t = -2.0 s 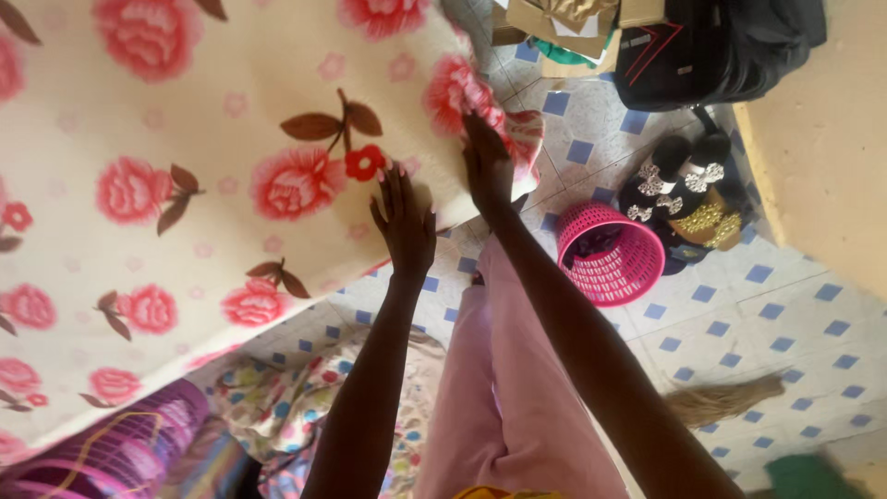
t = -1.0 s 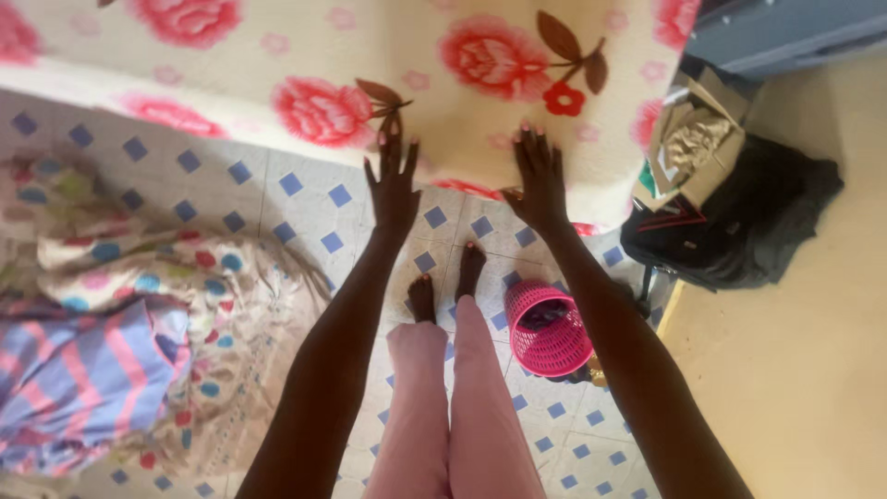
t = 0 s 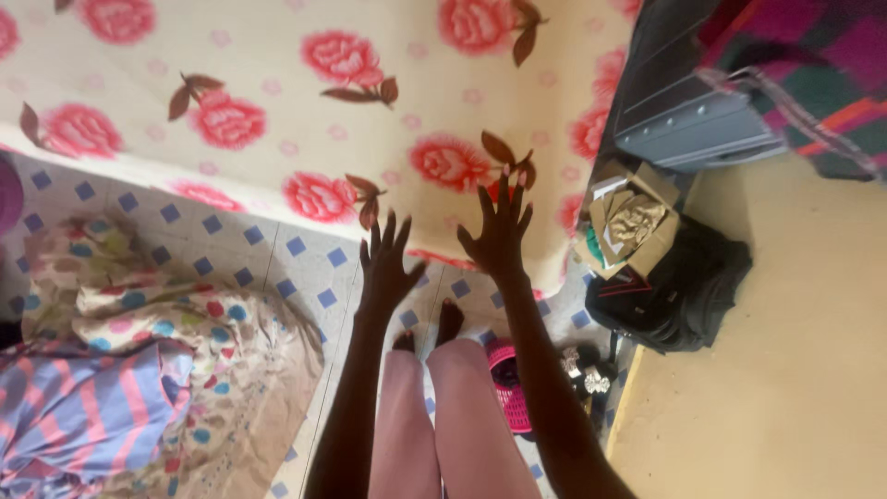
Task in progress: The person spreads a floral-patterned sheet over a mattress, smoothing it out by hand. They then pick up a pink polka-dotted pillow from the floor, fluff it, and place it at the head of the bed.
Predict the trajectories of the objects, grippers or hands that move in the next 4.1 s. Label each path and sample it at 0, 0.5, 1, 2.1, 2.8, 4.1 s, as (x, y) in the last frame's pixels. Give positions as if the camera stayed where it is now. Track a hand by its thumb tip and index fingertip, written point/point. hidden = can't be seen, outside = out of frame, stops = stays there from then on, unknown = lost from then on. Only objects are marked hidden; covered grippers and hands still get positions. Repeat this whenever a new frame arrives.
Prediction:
left hand: (427, 262)/(406, 213) (431, 290)/(404, 226) (269, 319)/(222, 273) (29, 398)/outside outside outside
right hand: (459, 228)/(481, 184) (449, 236)/(461, 186) (350, 251)/(336, 214) outside outside outside

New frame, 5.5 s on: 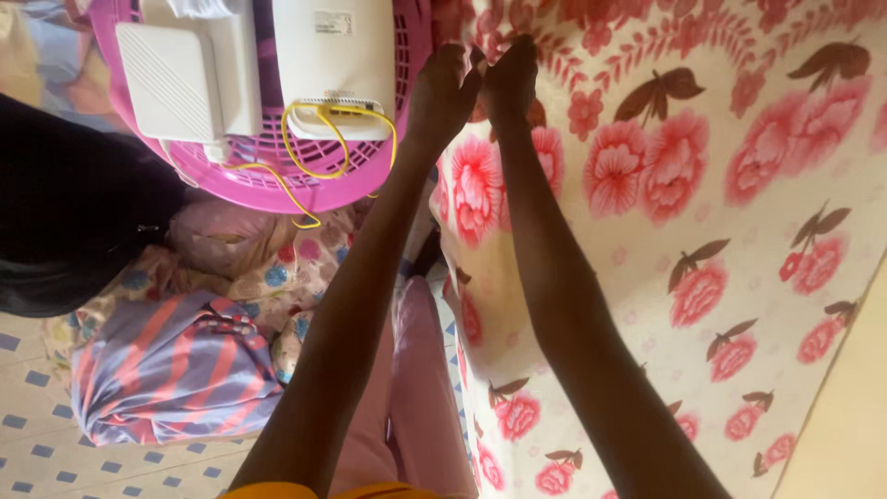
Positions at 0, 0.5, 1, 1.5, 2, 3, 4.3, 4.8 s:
cream sheet with pink floral pattern: (665, 256) (657, 228) (666, 228) (651, 228) (649, 231) (642, 283) (616, 429) (582, 434)
left hand: (473, 70)/(463, 52) (468, 29)/(460, 25) (496, 14)/(472, 9) (487, 20)/(455, 14) (514, 84)/(479, 81) (481, 148)/(463, 146) (504, 313)/(474, 305) (499, 321)/(480, 323)
right hand: (478, 51)/(514, 37) (481, 30)/(484, 22) outside (511, 21)/(520, 21) (479, 139)/(498, 128) (454, 223)/(464, 224) (509, 351)/(481, 336) (501, 351)/(491, 347)

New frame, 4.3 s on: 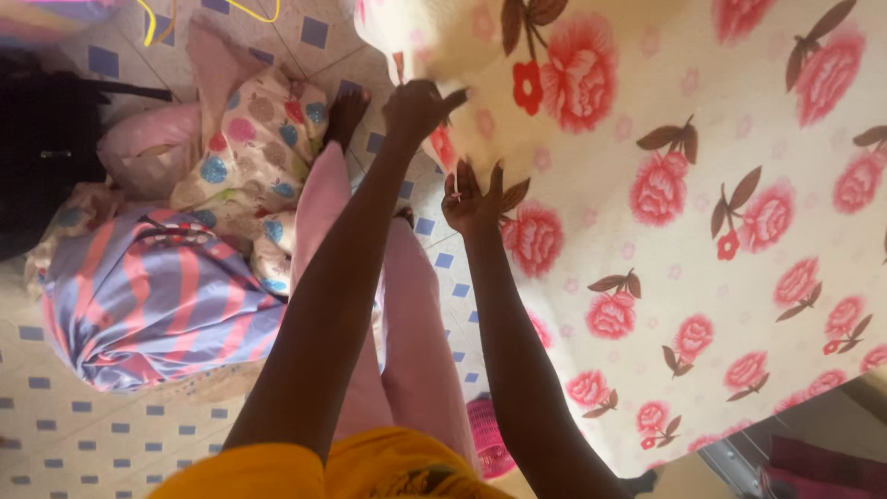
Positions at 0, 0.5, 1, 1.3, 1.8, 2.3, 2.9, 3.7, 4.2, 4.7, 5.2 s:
cream sheet with pink floral pattern: (665, 208) (624, 239) (616, 247) (606, 264) (603, 291) (592, 294) (574, 303) (526, 256) (543, 206) (601, 245) (626, 252)
left hand: (469, 96)/(434, 109) (473, 120)/(453, 135) (448, 138)/(438, 151) (478, 168)/(456, 188) (470, 189)/(452, 198) (434, 175)/(425, 175) (427, 169)/(415, 170) (454, 230)/(454, 217) (526, 325)/(571, 330) (500, 324)/(561, 321) (484, 320)/(547, 305)
right hand: (502, 163)/(466, 161) (498, 176)/(486, 178) (480, 202)/(468, 201) (523, 246)/(498, 242) (498, 254)/(490, 254) (495, 271)/(491, 265) (475, 281)/(474, 279) (503, 322)/(509, 325) (555, 330)/(585, 341) stops

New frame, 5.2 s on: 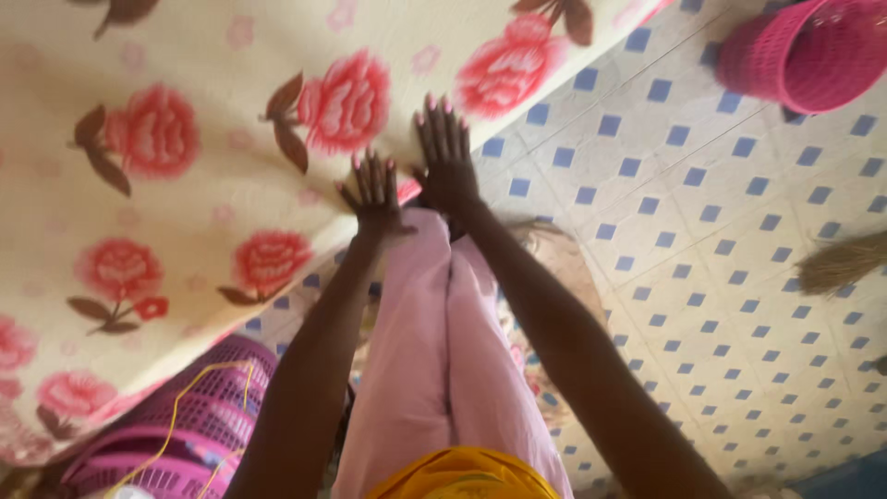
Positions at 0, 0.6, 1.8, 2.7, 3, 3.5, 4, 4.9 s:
cream sheet with pink floral pattern: (222, 159) (273, 9) outside outside outside outside outside (401, 39)
left hand: (423, 228)/(386, 159) (430, 185)/(396, 144) outside (634, 2)/(639, 20) (663, 3)/(650, 18) outside/(662, 12) (660, 21)/(645, 35) (573, 75)/(576, 81)
right hand: (407, 167)/(422, 112) (468, 125)/(491, 77) outside outside outside outside outside outside/(680, 9)

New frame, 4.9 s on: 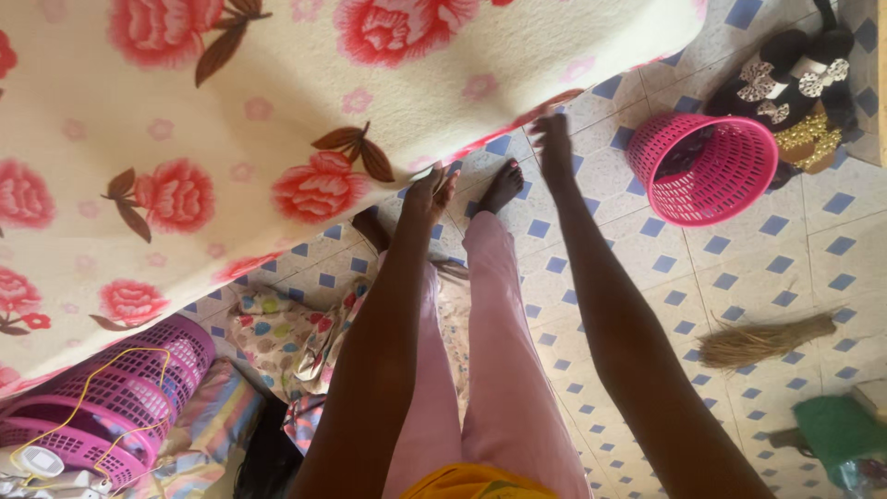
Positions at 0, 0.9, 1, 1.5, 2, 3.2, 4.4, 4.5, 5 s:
cream sheet with pink floral pattern: (249, 132) (246, 151) (247, 145) (255, 144) (270, 159) (356, 153) (257, 185) (239, 207) (191, 209)
left hand: (440, 165)/(447, 168) (429, 177)/(415, 179) (422, 180)/(415, 180) (423, 191)/(421, 189) (381, 204)/(380, 198) (277, 254)/(280, 250) (246, 267)/(256, 244) (241, 277)/(248, 254) (201, 254)/(208, 232)
right hand: (550, 118)/(542, 121) (476, 166)/(490, 144) (473, 158)/(484, 145) (492, 151)/(496, 148) (443, 161)/(451, 161) (317, 228)/(317, 224) (276, 249)/(297, 244) (259, 270)/(272, 256) (223, 264)/(222, 263)

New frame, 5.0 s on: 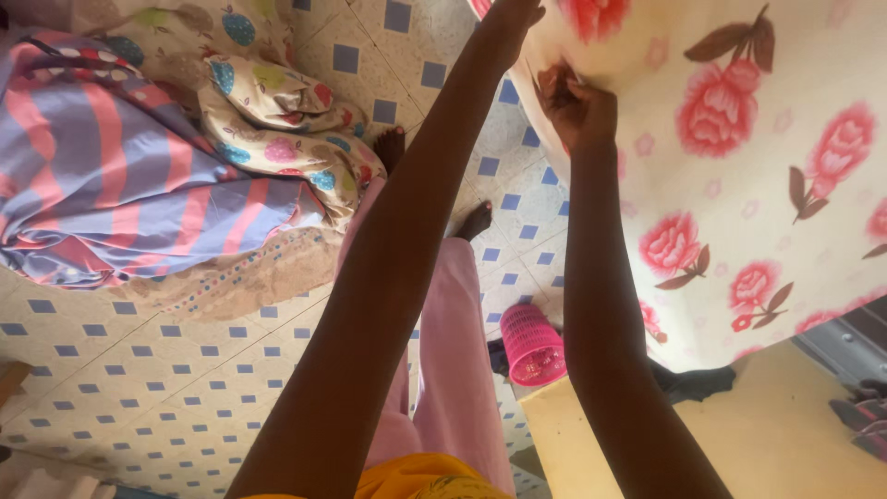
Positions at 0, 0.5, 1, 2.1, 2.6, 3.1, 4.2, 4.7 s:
cream sheet with pink floral pattern: (735, 173) (770, 120) (800, 60) outside outside outside outside outside
right hand: (573, 85)/(561, 69) (570, 68)/(572, 77) (584, 66)/(578, 54) (590, 68)/(586, 61) outside outside outside outside

